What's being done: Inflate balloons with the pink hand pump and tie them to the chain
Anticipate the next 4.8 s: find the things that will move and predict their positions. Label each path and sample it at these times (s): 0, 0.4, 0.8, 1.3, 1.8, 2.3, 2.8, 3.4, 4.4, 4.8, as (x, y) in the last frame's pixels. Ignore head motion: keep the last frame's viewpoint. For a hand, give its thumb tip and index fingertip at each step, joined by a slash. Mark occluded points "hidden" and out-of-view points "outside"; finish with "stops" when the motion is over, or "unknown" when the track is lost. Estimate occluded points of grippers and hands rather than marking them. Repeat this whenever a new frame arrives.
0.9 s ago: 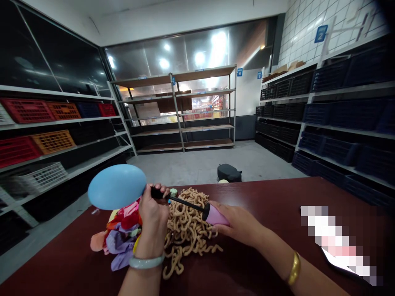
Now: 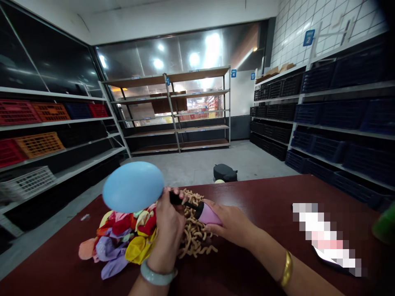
light blue balloon: (133, 187) (105, 195) (152, 188) (118, 188) (124, 187) (139, 188) (90, 201) (139, 197) (130, 191) (131, 189)
left hand: (171, 187)/(171, 191) (144, 187)/(147, 192) (184, 191)/(186, 197) (159, 186)/(159, 191) (164, 186)/(166, 190) (178, 189)/(181, 195) (140, 187)/(143, 192) (183, 193)/(186, 198) (176, 189)/(177, 195) (177, 190)/(179, 195)

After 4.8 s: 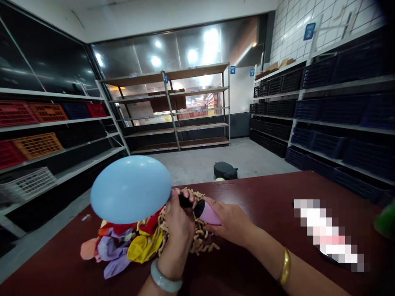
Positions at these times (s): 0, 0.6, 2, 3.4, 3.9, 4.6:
light blue balloon: (131, 189) (101, 203) (121, 192) (134, 196) (77, 205) (127, 196)
left hand: (177, 189)/(180, 194) (152, 185)/(156, 190) (171, 188)/(174, 192) (184, 192)/(188, 197) (135, 186)/(141, 191) (184, 188)/(188, 193)
right hand: (207, 227)/(204, 197) (213, 222)/(208, 196) (212, 222)/(208, 196) (212, 223)/(207, 197) (210, 228)/(206, 200) (211, 222)/(208, 195)

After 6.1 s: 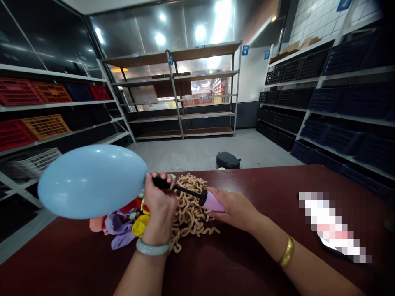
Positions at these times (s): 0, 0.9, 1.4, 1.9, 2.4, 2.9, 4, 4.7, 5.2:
light blue balloon: (93, 181) (138, 173) (138, 165) (121, 168) (156, 153) (196, 161) (212, 159) (237, 153) (238, 152)
pink hand pump: (213, 202) (218, 199) (216, 202) (229, 190) (253, 188) (271, 207) stops
left hand: (151, 171)/(156, 177) (188, 176)/(193, 181) (184, 174)/(186, 177) (157, 169)/(161, 176) (182, 171)/(187, 167) (219, 187)/(224, 184) unknown
right hand: (211, 214)/(207, 187) (216, 209)/(210, 181) (217, 211)/(205, 189) (230, 196)/(222, 179) (252, 193)/(248, 181) (219, 194)/(218, 192) (218, 195)/(213, 196) (224, 187)/(225, 188) unknown

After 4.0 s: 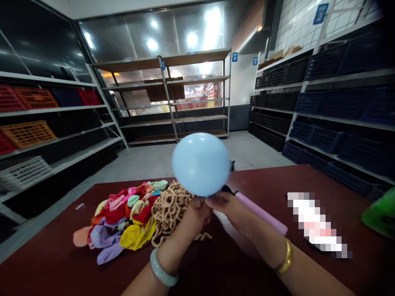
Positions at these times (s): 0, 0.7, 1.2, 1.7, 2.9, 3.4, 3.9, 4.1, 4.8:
light blue balloon: (201, 164) (225, 158) (226, 156) (160, 146) (158, 148) (153, 154) (175, 149) (191, 135) (207, 149)
tan curly chain link: hidden hidden hidden hidden hidden hidden (171, 178) (190, 175) (198, 178)
right hand: (207, 201)/(203, 202) (213, 192)/(214, 193) unknown

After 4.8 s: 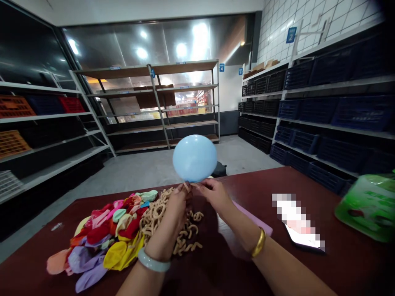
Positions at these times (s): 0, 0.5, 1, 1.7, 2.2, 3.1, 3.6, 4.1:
light blue balloon: (194, 158) (178, 161) (181, 170) (189, 166) (187, 167) (186, 162) (183, 161) (186, 168)
tan curly chain link: (187, 187) (182, 200) (191, 203) (194, 199) (196, 197) (192, 200) (193, 199) (210, 194)
left hand: (192, 182)/(189, 190) (189, 193)/(190, 194) (192, 197)/(192, 203) (194, 193)/(197, 196) (197, 197)/(199, 196) (193, 197)/(197, 199) (192, 197)/(194, 202) (203, 199)/(205, 200)
right hand: (196, 185)/(196, 188) (189, 199)/(185, 198) (192, 194)/(193, 195) (197, 190)/(195, 191) (199, 188)/(199, 192) (196, 194)/(195, 193) (196, 192)/(196, 196) (210, 177)/(211, 183)

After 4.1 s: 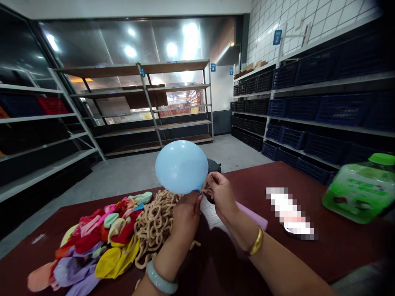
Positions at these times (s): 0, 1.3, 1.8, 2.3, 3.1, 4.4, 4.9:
light blue balloon: (181, 167) (180, 160) (166, 171) hidden hidden hidden hidden
pink hand pump: (244, 210) (244, 210) (244, 210) (244, 210) (244, 210) (195, 201) (202, 201)
pale green balloon: (143, 197) (143, 197) (143, 197) (142, 200) (195, 178) (145, 187) (154, 186)
tan curly chain link: (207, 192) (187, 180) hidden hidden hidden hidden hidden
left hand: (200, 197)/(202, 198) (196, 198)/(197, 204) (187, 198)/(192, 202) (173, 197)/(181, 199) (188, 188)/(193, 187) (147, 183)/(149, 180) (163, 182)/(163, 180)
right hand: (206, 175)/(207, 181) (185, 173)/(189, 178) (157, 188)/(161, 185) (143, 174)/(144, 175) (177, 163)/(186, 170) (193, 206)/(193, 188) (199, 206)/(197, 189)

